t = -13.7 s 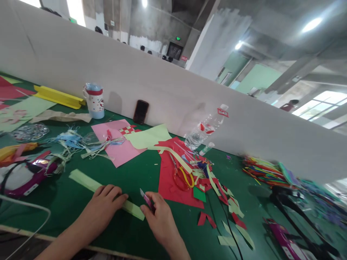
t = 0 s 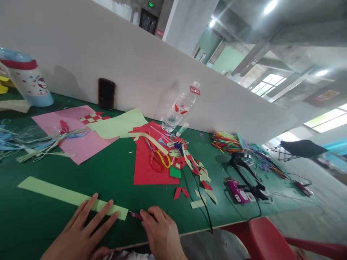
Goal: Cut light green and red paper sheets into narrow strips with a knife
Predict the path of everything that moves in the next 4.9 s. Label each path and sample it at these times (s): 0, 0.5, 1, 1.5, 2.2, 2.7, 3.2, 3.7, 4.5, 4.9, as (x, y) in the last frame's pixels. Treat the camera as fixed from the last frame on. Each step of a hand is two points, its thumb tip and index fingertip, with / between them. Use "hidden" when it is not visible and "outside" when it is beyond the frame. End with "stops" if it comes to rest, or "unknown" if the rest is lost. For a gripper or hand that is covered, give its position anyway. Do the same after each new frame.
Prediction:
folded light green paper strip: (73, 198) (74, 198) (74, 198) (74, 199) (76, 199) (78, 199) (79, 198) (79, 198) (83, 199) (85, 200)
small purple craft knife: (137, 216) (137, 212) (137, 210) (133, 208) (129, 207) (127, 205) (126, 206) (122, 204) (119, 203) (119, 202)
left hand: (108, 240)/(118, 216) (107, 240)/(118, 215) (109, 241)/(119, 215) (106, 240)/(119, 215) (110, 244)/(120, 215) (109, 242)/(120, 214) (108, 247)/(117, 211) (108, 250)/(117, 213) (108, 250)/(118, 212) (98, 250)/(105, 211)
right hand: (147, 220)/(140, 213) (144, 212)/(140, 208) (144, 208)/(139, 205) (141, 205)/(135, 202) (137, 203)/(131, 202) (135, 202)/(129, 200) (133, 203)/(128, 201) (129, 202)/(124, 199) (126, 199)/(121, 197) (125, 200)/(121, 198)

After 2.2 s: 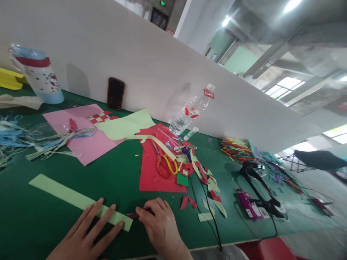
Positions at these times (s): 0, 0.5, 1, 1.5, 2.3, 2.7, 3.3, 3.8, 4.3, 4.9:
folded light green paper strip: (80, 201) (82, 202) (83, 201) (83, 201) (87, 203) (89, 203) (89, 203) (88, 203) (89, 203) (93, 208)
small purple craft knife: (133, 215) (131, 212) (130, 213) (126, 211) (123, 209) (123, 209) (119, 208) (117, 205) (114, 202) (115, 207)
left hand: (112, 253)/(124, 223) (111, 250)/(124, 221) (110, 256)/(122, 220) (110, 259)/(121, 221) outside/(122, 221) (99, 258)/(109, 217) outside/(110, 219) (101, 259)/(113, 217) (99, 258)/(110, 218) (92, 258)/(103, 218)
right hand: (141, 211)/(136, 209) (139, 209)/(134, 207) (138, 211)/(132, 207) (134, 209)/(129, 205) (131, 206)/(125, 203) (130, 206)/(125, 204) (125, 206)/(122, 203) (122, 204)/(119, 200) (118, 202)/(115, 197) (122, 206)/(118, 201)

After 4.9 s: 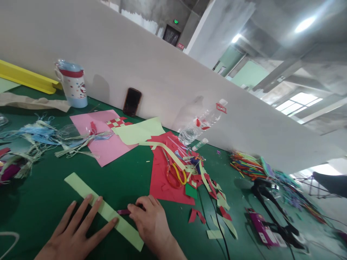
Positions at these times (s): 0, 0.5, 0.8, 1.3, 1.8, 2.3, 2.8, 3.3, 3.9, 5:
folded light green paper strip: (104, 210) (106, 211) (106, 211) (106, 210) (110, 218) (111, 217) (112, 218) (112, 218) (114, 222) (114, 221)
small purple craft knife: (125, 212) (125, 208) (122, 208) (120, 202) (122, 210) (121, 208) (117, 206) (114, 204) (117, 207) (115, 205)
left hand: outside/(114, 221) outside/(114, 221) outside/(113, 221) outside/(114, 221) outside/(111, 217) outside/(110, 219) outside/(110, 219) outside/(110, 220) outside/(112, 219) outside/(107, 218)
right hand: (132, 212)/(128, 206) (129, 209)/(127, 203) (127, 208)/(124, 202) (124, 204)/(121, 199) (128, 211)/(125, 206) (125, 209)/(123, 204) (123, 207)/(120, 203) (120, 205)/(118, 200) (123, 208)/(119, 202) (119, 205)/(118, 202)

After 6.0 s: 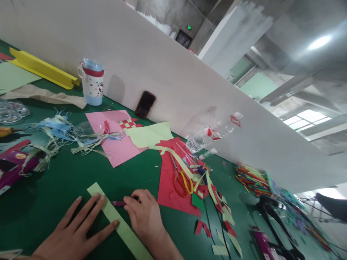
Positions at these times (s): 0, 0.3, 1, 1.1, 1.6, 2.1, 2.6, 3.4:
folded light green paper strip: (121, 225) (121, 224) (120, 223) (120, 223) (120, 222) (122, 223) (119, 225) (133, 193)
small purple craft knife: (120, 204) (119, 203) (120, 200) (119, 201) (118, 198) (127, 188) (152, 185) (152, 185)
left hand: outside/(114, 223) outside/(114, 222) (92, 258)/(106, 211) (94, 259)/(107, 210) (91, 256)/(105, 211) outside/(108, 210) (99, 205)/(108, 202) (111, 186)/(116, 180)
right hand: (127, 205)/(124, 200) (125, 205)/(123, 200) (126, 203)/(123, 197) (125, 203)/(122, 198) (124, 199)/(122, 196) (134, 190)/(130, 185) (153, 207)/(148, 198) (154, 202)/(150, 205)

